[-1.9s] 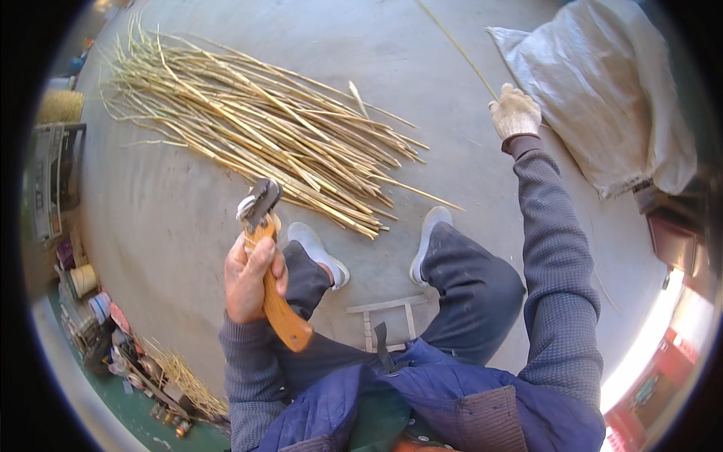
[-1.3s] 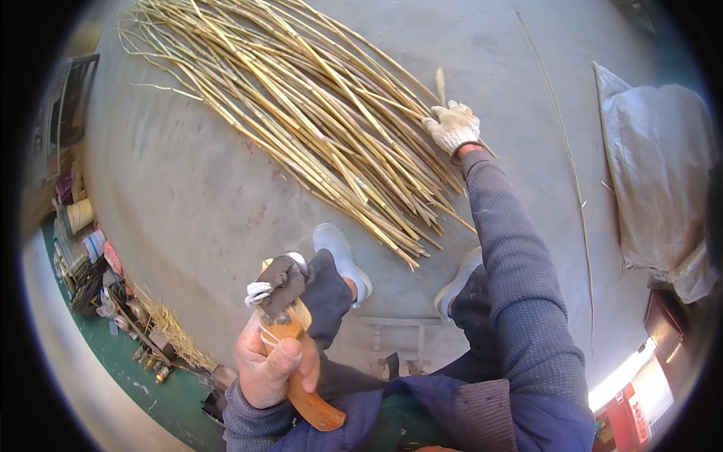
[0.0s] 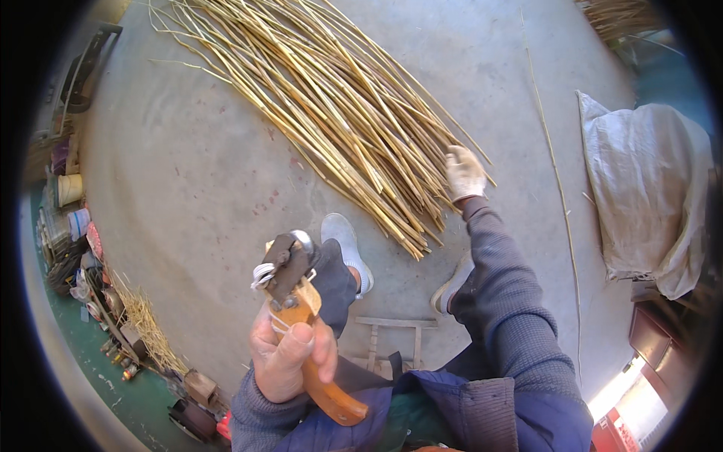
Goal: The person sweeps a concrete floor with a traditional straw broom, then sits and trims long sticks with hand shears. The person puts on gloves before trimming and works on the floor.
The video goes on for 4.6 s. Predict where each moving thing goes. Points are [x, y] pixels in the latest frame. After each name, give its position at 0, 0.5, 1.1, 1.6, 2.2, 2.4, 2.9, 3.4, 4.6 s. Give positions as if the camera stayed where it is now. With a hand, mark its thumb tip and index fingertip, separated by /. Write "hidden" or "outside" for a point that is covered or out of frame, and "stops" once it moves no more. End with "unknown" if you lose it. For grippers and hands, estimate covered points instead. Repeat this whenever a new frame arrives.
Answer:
wooden-handled reed cutting tool: [299, 325] [309, 305] [324, 311] [322, 323] [308, 312] [307, 297] [322, 295] outside [360, 451]
long thin reed stalk: hidden [389, 72] [381, 73] [379, 60] [452, 44] [520, 62] [639, 287] [537, 372] [530, 429]
left hand: [301, 325]/[309, 306] [313, 303]/[317, 282] [331, 312]/[329, 286] [332, 319]/[335, 294] [309, 283]/[315, 271] [303, 263]/[310, 257] [323, 270]/[327, 260] outside/[386, 444] outside/[377, 441]
right hand: [450, 154]/[452, 149] [461, 147]/[464, 143] [439, 150]/[439, 151] [459, 145]/[460, 146] [589, 251]/[589, 245] [621, 322]/[623, 310] [557, 415]/[542, 408] [477, 394]/[445, 380] [475, 432]/[434, 419]

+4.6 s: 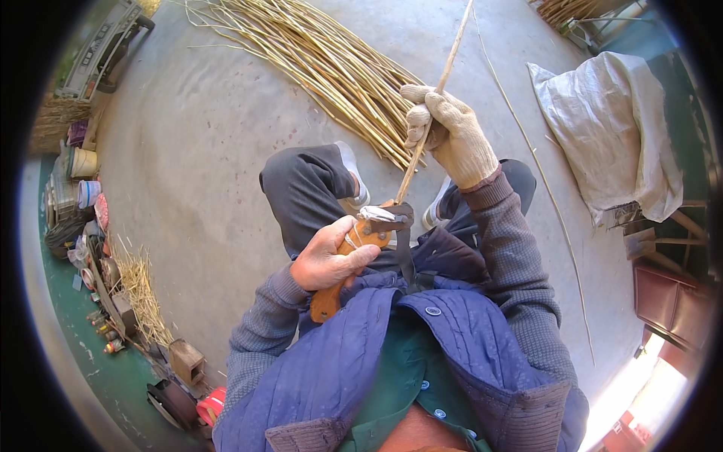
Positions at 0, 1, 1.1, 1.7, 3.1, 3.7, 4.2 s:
wooden-handled reed cutting tool: [355, 249] [355, 254] [348, 231] [344, 159] [385, 146] [333, 111] [258, 94]
long thin reed stalk: [454, 51] [457, 69] [434, 78] [385, 82] [383, 71] [377, 109] [352, 124]
left hand: [377, 251]/[373, 239] [372, 266]/[361, 249] [372, 241]/[364, 224] [368, 154]/[363, 148] [400, 112]/[396, 123] [331, 75]/[337, 80] [247, 63]/[255, 72]
right hand: [438, 94]/[409, 95] [478, 31]/[446, 30] [463, 31]/[432, 33] [496, 243]/[494, 241] [424, 152]/[422, 150] [456, 197]/[448, 189] [474, 254]/[473, 247]

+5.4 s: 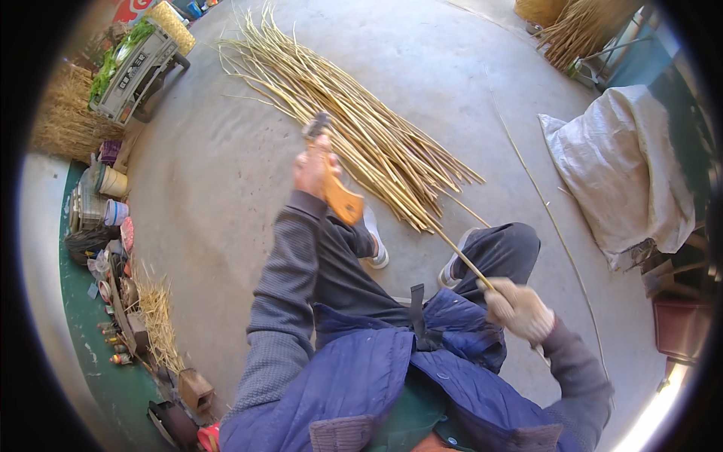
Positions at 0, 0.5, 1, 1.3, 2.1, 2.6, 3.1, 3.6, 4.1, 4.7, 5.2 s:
wooden-handled reed cutting tool: [328, 172] [307, 169] [158, 177] [189, 170] [350, 158] [349, 161] [341, 152] [339, 152] [344, 152] [334, 163] [333, 163]
long thin reed stalk: [401, 198] [402, 213] [404, 260] [480, 268] [505, 202] [535, 208] [545, 206] stops
long thicker yellow reed stalk: hidden hidden hidden hidden hidden hidden hidden hidden [368, 132] [373, 117] [379, 110]
left hand: [325, 136]/[330, 150] [299, 138]/[305, 150] [157, 161]/[158, 164] [187, 149]/[189, 153] [357, 126]/[360, 134] [348, 130]/[353, 139] [338, 135]/[345, 146] [336, 139]/[343, 150] [344, 141]/[353, 152] [333, 139]/[337, 148] [330, 134]/[336, 142]
right hand: [493, 296]/[488, 288] [463, 290]/[460, 277] [535, 343]/[535, 338] [550, 303]/[552, 303] [562, 247]/[561, 248] [558, 197]/[560, 199] [458, 213]/[461, 214] [430, 187]/[436, 190] [414, 180]/[417, 180] [412, 160]/[408, 159] [420, 132]/[407, 146]

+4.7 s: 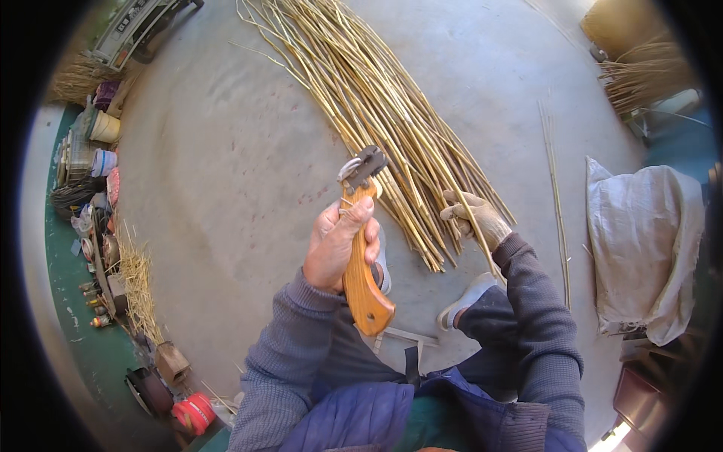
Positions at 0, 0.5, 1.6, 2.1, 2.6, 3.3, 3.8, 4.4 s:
wooden-handled reed cutting tool: [361, 237] [359, 225] [360, 208] [414, 379] [400, 413] [392, 415] [395, 402] [408, 375]
long thicker yellow reed stalk: [418, 130] [436, 136] [493, 221] [606, 304] [572, 343] [550, 330] [601, 371] [551, 235]
left hand: [366, 198]/[369, 206] [362, 182]/[368, 188] [362, 169]/[367, 177] [438, 376]/[440, 359] [419, 428]/[421, 407] [406, 428]/[407, 408] [400, 412]/[390, 398] [437, 382]/[428, 358]
right hand: [455, 207]/[449, 197] [485, 193]/[458, 196] [563, 414]/[552, 410] [549, 387]/[520, 375] [510, 389]/[489, 363] [478, 400]/[467, 374] [661, 360]/[642, 334] [470, 386]/[456, 362]

